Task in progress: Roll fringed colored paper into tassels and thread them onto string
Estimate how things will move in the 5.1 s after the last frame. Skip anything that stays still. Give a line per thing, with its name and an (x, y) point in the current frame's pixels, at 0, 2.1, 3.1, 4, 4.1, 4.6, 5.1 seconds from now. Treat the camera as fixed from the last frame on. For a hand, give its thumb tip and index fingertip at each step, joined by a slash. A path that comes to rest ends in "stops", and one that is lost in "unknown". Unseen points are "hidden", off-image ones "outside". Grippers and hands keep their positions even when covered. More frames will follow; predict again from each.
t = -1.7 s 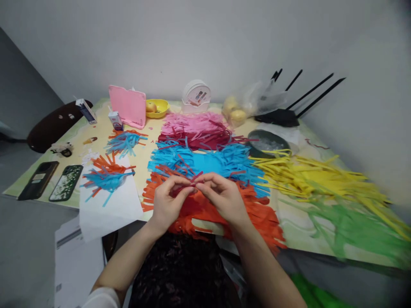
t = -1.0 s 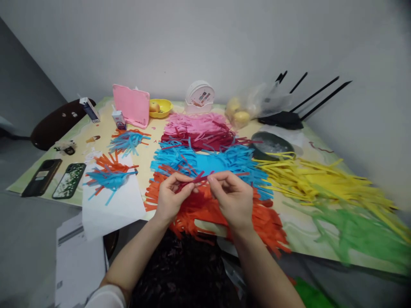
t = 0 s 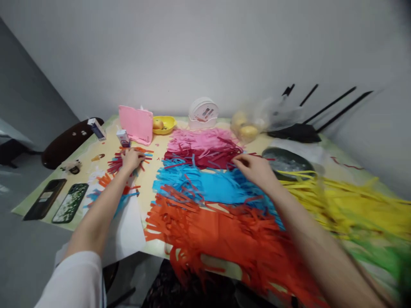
dark red fringed paper sheet: (204, 156) (182, 137) (208, 194) (219, 208) (221, 207) (209, 209) (207, 222)
left hand: (144, 158)/(144, 158) (150, 117)/(153, 112) (176, 193)/(191, 184) (199, 200)/(185, 202) (194, 197)/(183, 202) (175, 195)/(170, 200) (196, 213)/(174, 221)
right hand: (234, 162)/(231, 163) (212, 148)/(214, 146) (238, 202)/(217, 187) (280, 238)/(276, 236) (283, 224)/(294, 228) (250, 204)/(244, 198) (225, 221)/(239, 229)

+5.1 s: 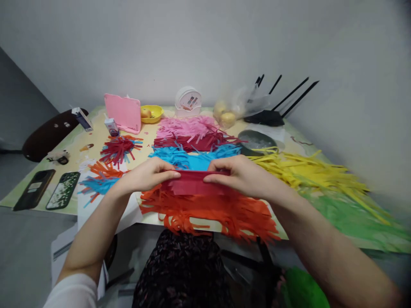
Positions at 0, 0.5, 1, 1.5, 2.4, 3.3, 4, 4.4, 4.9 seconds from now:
dark red fringed paper sheet: (191, 181) (199, 181) (201, 181) (199, 181) stops
left hand: (182, 175)/(165, 185) (187, 180)/(177, 184) (182, 177)/(181, 184) (176, 178)/(174, 190) (193, 186)/(189, 191) (182, 176)/(188, 173) (188, 180)/(181, 183) (182, 180)/(185, 183) (185, 180)/(182, 178)
right hand: (204, 178)/(215, 184) (211, 179)/(218, 182) (224, 181)/(220, 186) (230, 186)/(219, 194) (209, 187)/(206, 189) (204, 191)/(202, 176) (208, 185)/(213, 189) (216, 186)/(213, 187) (214, 187)/(209, 184)

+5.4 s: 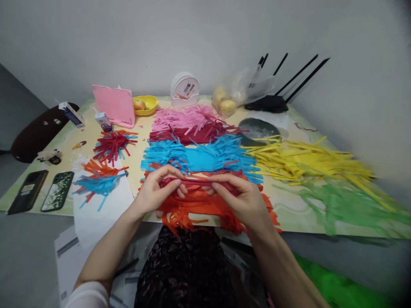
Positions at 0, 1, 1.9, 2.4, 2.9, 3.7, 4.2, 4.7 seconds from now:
dark red fringed paper sheet: (195, 181) (193, 181) (187, 168) (178, 170) (182, 170) (176, 176) (173, 183) (180, 186)
left hand: (184, 181)/(182, 181) (185, 186)/(189, 188) (187, 166)/(193, 162) (174, 144)/(175, 154) (184, 150)/(183, 152) (176, 175)/(178, 177) (176, 183)/(177, 187) (185, 187)/(176, 190)
right hand: (212, 184)/(207, 181) (212, 198)/(199, 194) (189, 167)/(187, 165) (249, 112)/(248, 115) (246, 116)/(247, 113) (182, 177)/(187, 167) (180, 181)/(181, 180) (182, 187)/(180, 186)

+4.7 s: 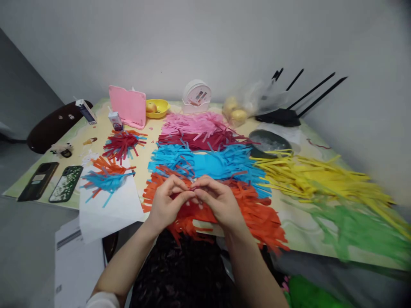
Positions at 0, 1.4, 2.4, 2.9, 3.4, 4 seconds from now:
dark red fringed paper sheet: (189, 190) (81, 189) (100, 181) stops
left hand: (196, 191)/(186, 193) (110, 175)/(114, 176) (189, 139)/(187, 134) (187, 137)/(185, 132) (193, 125)/(192, 124) (193, 128)/(193, 130)
right hand: (193, 191)/(190, 190) (192, 184)/(190, 184) (211, 120)/(214, 115) (206, 128)/(205, 130) (206, 123)/(205, 125) (203, 125)/(202, 128)

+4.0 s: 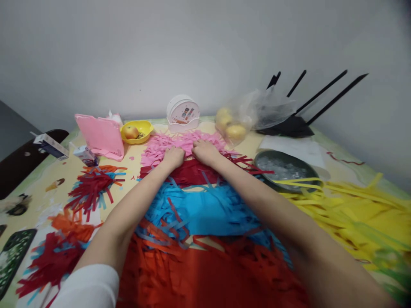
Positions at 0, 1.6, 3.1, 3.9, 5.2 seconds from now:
pink fringed paper sheet: (187, 145) (123, 106) (195, 272) stops
left hand: (183, 156)/(183, 156) (80, 88)/(81, 90) unknown
right hand: (193, 152)/(193, 154) (181, 146)/(183, 143) unknown

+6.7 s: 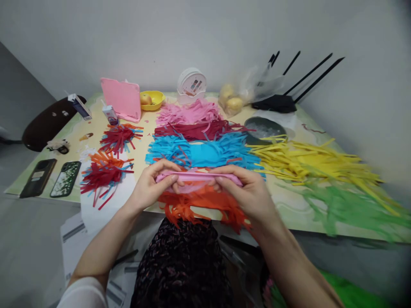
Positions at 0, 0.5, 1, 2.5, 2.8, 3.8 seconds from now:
pink fringed paper sheet: (196, 177) (193, 179) (194, 182) (197, 181) (200, 168) (202, 157)
left hand: (182, 177)/(179, 175) (180, 181)/(174, 183) (181, 181)/(185, 178) (192, 172)/(197, 172) (195, 162)/(197, 158) (198, 142)/(201, 142)
right hand: (214, 177)/(211, 175) (210, 181)/(207, 179) (207, 180)/(203, 178) (194, 177)/(188, 177) (197, 163)/(192, 161) (213, 133)/(211, 134)

